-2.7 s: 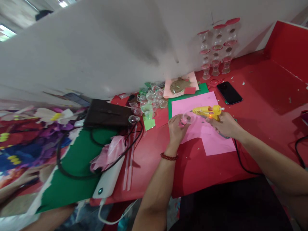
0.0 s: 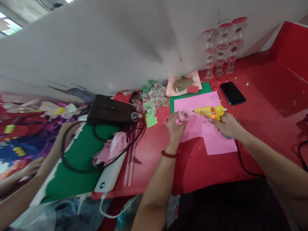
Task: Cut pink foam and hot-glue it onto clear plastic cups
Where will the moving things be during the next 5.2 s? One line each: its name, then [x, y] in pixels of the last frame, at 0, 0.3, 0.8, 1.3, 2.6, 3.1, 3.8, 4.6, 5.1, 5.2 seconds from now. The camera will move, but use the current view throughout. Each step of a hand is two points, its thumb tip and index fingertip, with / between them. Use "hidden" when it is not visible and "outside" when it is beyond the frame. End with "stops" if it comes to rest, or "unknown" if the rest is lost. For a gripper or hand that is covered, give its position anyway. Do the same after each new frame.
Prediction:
yellow hot glue gun: [214, 112] [214, 113] [212, 114] [212, 117] stops
clear plastic cup hourglass with pink end: [183, 117] [184, 116] [183, 115] [184, 115] [189, 116] [189, 116] [189, 115] [186, 115] stops
right hand: [206, 119]/[213, 125] [206, 119]/[215, 126] [204, 120]/[212, 126] [203, 124]/[214, 131] [203, 126]/[213, 131] [203, 124]/[212, 129] [203, 126]/[212, 130] [203, 127]/[208, 129] [203, 125]/[213, 129] [203, 125]/[214, 130]

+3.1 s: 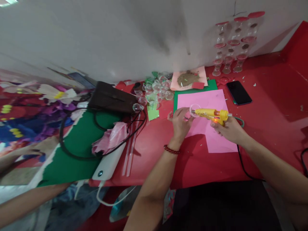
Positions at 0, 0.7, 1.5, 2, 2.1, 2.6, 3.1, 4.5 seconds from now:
yellow hot glue gun: [217, 115] [217, 115] [215, 116] [216, 115] [217, 115] [216, 116] [217, 116] [223, 109]
clear plastic cup hourglass with pink end: [193, 112] [193, 112] [189, 111] [188, 111] [187, 110] [187, 111] [186, 110] [188, 111]
left hand: [193, 115]/[191, 110] [192, 115]/[191, 110] [190, 113]/[187, 109] [189, 112]/[186, 109] [189, 112]/[186, 109] [189, 113]/[186, 109] [188, 112]/[184, 109] [189, 114]/[186, 109]
right hand: [208, 122]/[215, 128] [207, 123]/[216, 128] [207, 125]/[211, 127] [208, 123]/[216, 128] [208, 123]/[218, 128] [206, 123]/[206, 122] [207, 123]/[211, 126] [212, 116]/[221, 124]

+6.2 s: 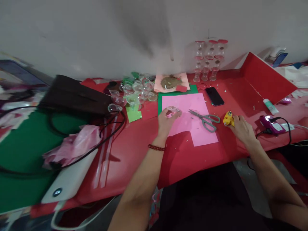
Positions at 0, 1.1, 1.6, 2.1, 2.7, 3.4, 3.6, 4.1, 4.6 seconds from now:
clear plastic cup hourglass with pink end: hidden [182, 117] [181, 119] [180, 120] [180, 121] [185, 123] [186, 118] [185, 115] [184, 115]
small pink foam piece: hidden [196, 97] [185, 110] [181, 113] [181, 113] [187, 113] [187, 112] [185, 112] [184, 117]
right hand: [227, 124]/[233, 120] [200, 96]/[199, 96] [188, 105]/[188, 105] [177, 125]/[175, 112] [179, 127]/[174, 112] [184, 129]/[186, 103] [185, 128]/[190, 101] [184, 124]/[188, 104] [184, 121]/[187, 110]

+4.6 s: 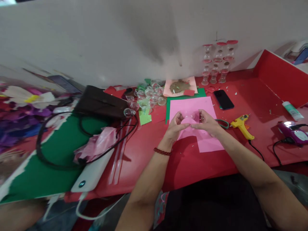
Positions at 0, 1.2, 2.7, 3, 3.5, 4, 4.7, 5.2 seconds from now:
clear plastic cup hourglass with pink end: [190, 119] [186, 114] [195, 113] [196, 118] [195, 118] [202, 114] [194, 118] [190, 118]
small pink foam piece: [190, 122] [192, 120] [200, 119] [199, 124] [195, 124] [198, 121] [195, 126] [196, 124]
left hand: [191, 124]/[187, 114] [184, 111]/[185, 108] [189, 111]/[191, 113] [195, 120]/[191, 108] [195, 122]/[192, 109] [178, 108]/[187, 109] [194, 118]/[190, 109] [190, 117]/[186, 109]
right hand: [190, 126]/[193, 115] [245, 132]/[246, 125] [202, 112]/[207, 116] [200, 112]/[205, 117] [195, 121]/[197, 110] [202, 112]/[201, 108] [194, 119]/[196, 110] unknown

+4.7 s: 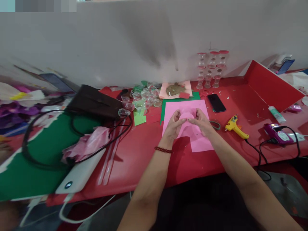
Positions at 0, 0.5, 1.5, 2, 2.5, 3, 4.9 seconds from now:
clear plastic cup hourglass with pink end: [187, 119] [184, 119] [176, 115] [170, 112] [172, 112] [172, 112] [189, 121]
small pink foam piece: [188, 126] [189, 125] [183, 117] [178, 112] [179, 112] [178, 115] [191, 125]
grey-green handled scissors: [213, 126] [213, 126] [213, 126] [213, 126] [213, 126] hidden [204, 129]
left hand: [187, 119]/[184, 110] [183, 118]/[180, 110] [175, 112]/[176, 108] [169, 110]/[169, 109] [170, 110]/[170, 109] [170, 109]/[171, 108] [183, 110]/[187, 114]

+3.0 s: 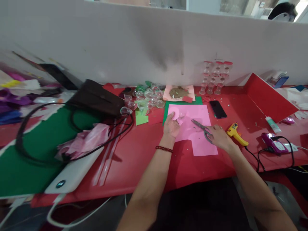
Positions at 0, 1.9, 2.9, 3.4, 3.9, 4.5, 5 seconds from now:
clear plastic cup hourglass with pink end: [176, 114] [192, 124] [195, 122] [192, 127] [181, 116] [181, 118] [171, 111]
small pink foam piece: [182, 118] [194, 129] [195, 129] [197, 132] [185, 122] [187, 122] [179, 110]
grey-green handled scissors: hidden [206, 134] [206, 134] [204, 126] [202, 125] [210, 120] [196, 126]
left hand: [175, 112]/[176, 110] [187, 114]/[191, 117] [189, 122]/[190, 117] [192, 125]/[193, 120] [179, 112]/[178, 112] [179, 113]/[179, 113] [167, 109]/[172, 111]

